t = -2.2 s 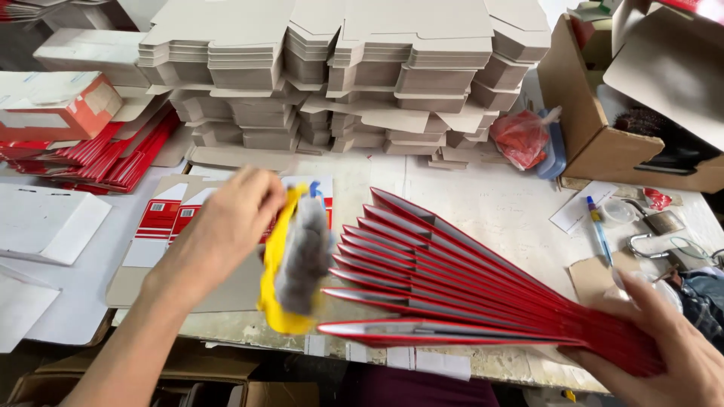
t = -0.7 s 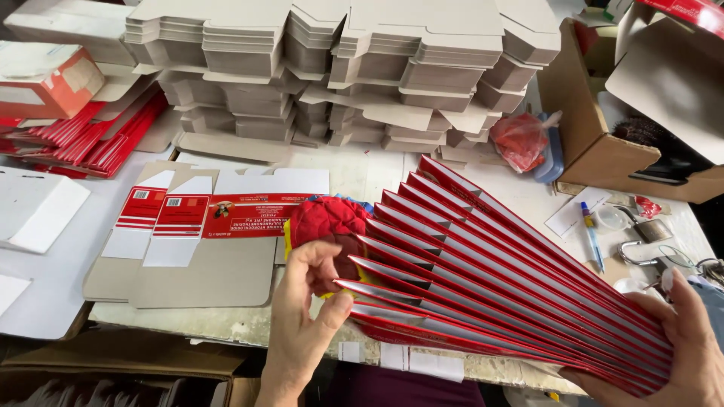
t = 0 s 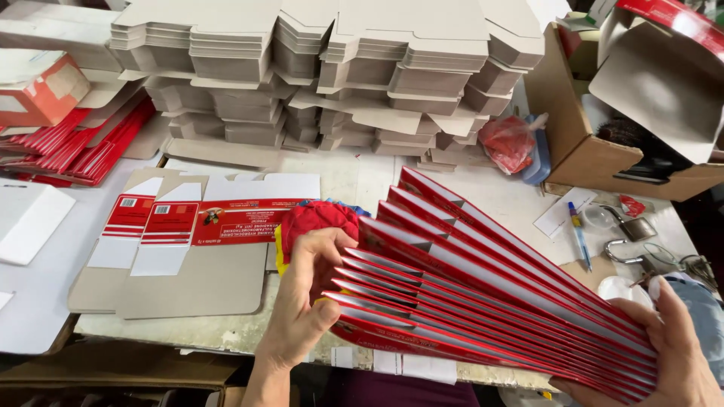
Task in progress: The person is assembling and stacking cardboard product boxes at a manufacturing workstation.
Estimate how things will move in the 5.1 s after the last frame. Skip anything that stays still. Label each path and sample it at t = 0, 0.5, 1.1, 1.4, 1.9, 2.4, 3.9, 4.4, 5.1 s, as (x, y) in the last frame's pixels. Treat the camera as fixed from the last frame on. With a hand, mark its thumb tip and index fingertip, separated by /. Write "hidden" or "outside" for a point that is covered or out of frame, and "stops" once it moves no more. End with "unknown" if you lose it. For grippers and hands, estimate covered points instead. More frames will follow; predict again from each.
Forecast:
bundle of folded red cartons: (486, 305) (483, 309) (428, 296) (439, 283) (427, 263) (423, 268) (385, 271) (406, 268) (389, 259)
left hand: (334, 308)/(349, 272) (344, 299)/(366, 243) (460, 369)/(477, 230) (424, 330)/(449, 222) (437, 315)/(440, 228) (399, 327)/(414, 228) (318, 318)/(301, 258) (311, 320)/(242, 234) (316, 312)/(283, 258)
right hand: (566, 377)/(669, 281) (566, 376)/(657, 283) (525, 352)/(593, 241) (512, 352)/(554, 232) (557, 307)/(627, 163) (466, 301)/(461, 202) unknown

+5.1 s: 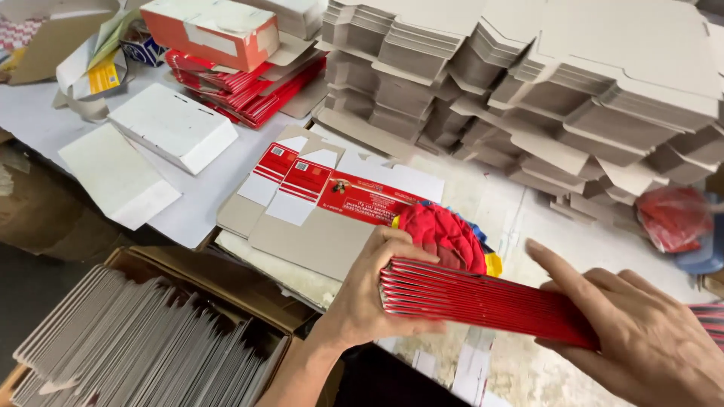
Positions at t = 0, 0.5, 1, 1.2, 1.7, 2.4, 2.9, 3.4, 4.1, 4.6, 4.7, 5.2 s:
bundle of folded red cartons: (532, 311) (541, 306) (626, 321) (653, 320) (582, 310) (581, 304) (584, 306) (584, 316) (581, 311) (588, 306) (584, 302) (596, 311)
red, yellow and blue cloth pad: (443, 237) (443, 237) (408, 258) (398, 252) (463, 245) (466, 256) (477, 260) (463, 286) (466, 284) (366, 238) (406, 229) (447, 269)
left hand: (441, 331)/(425, 265) (390, 237)/(392, 186) (429, 293)/(430, 278) (398, 263)/(395, 254) (503, 297)/(491, 266) (458, 295)/(450, 276) (494, 280)/(477, 262) (495, 300)/(480, 271) (484, 291)/(475, 265) (380, 224)/(367, 203) (423, 226)/(411, 201) (501, 281)/(482, 255)
right hand: (545, 347)/(534, 248) (552, 331)/(560, 245) (628, 353)/(681, 252) (632, 350)/(676, 238) (582, 339)/(576, 227) (587, 336)/(568, 227) (586, 341)/(565, 223) (585, 347)/(552, 235) (585, 345)/(551, 233) (582, 338)/(564, 226) (582, 338)/(564, 225) (587, 343)/(572, 226)

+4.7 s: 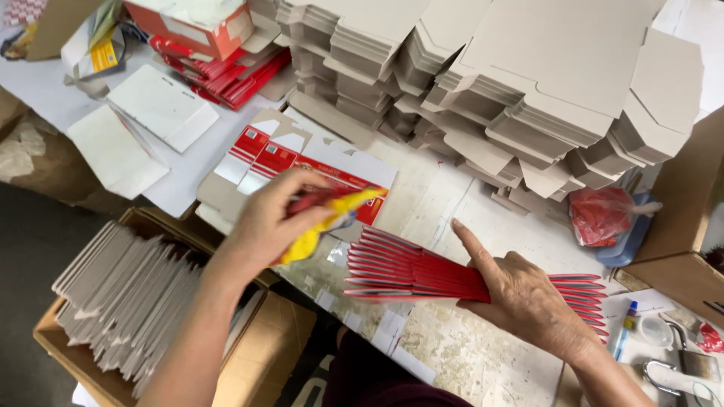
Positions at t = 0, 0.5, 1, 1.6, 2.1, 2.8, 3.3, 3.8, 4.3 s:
red, yellow and blue cloth pad: (328, 217) (366, 249) (397, 254) (386, 245) (348, 243) (375, 246) (385, 246) (366, 239) (397, 205)
left hand: (332, 218)/(326, 196) (399, 263)/(393, 240) (398, 253)/(402, 242) (386, 251)/(399, 239) (346, 234)/(358, 226) (376, 256)/(377, 245) (380, 265)/(377, 247) (352, 249)/(345, 237) (383, 224)/(387, 209)

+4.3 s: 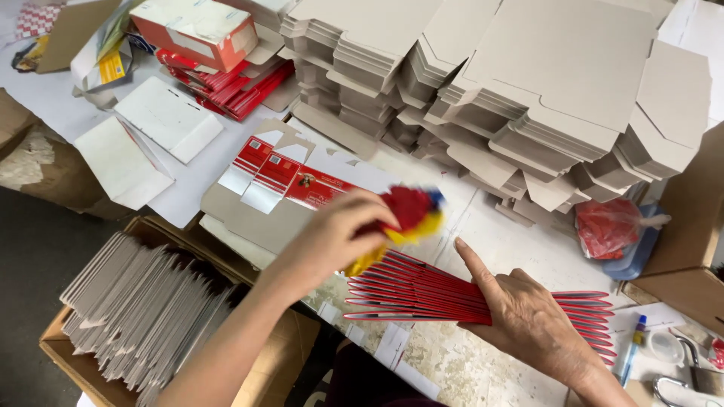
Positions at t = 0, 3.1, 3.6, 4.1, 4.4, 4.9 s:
bundle of folded red cartons: (466, 303) hidden hidden hidden (152, 216) (166, 202)
wide white box with dark marks: (169, 119) (198, 165) (109, 153) stops
plain narrow white box: (122, 163) (122, 163) (128, 184) (139, 126) (102, 108) (177, 132)
right hand: (464, 326)/(460, 236) (269, 218)/(257, 153) (117, 227)/(94, 167) (123, 131)/(122, 63) (102, 127)/(70, 37) (167, 162)/(143, 95)

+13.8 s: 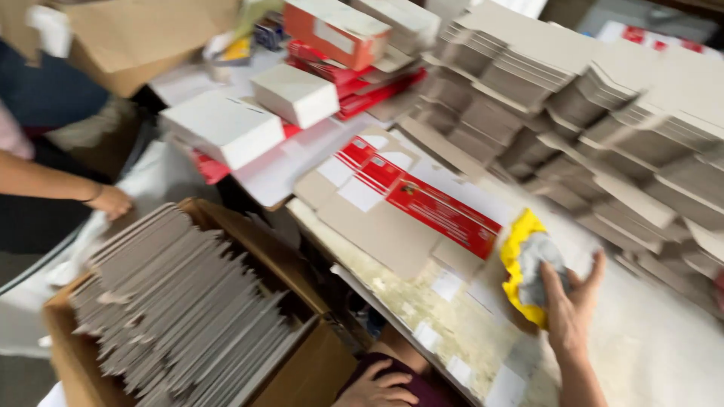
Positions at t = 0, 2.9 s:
left hand: outside/(415, 394) (217, 299)/(223, 292)
right hand: (540, 270)/(595, 251) (574, 318)/(606, 294)

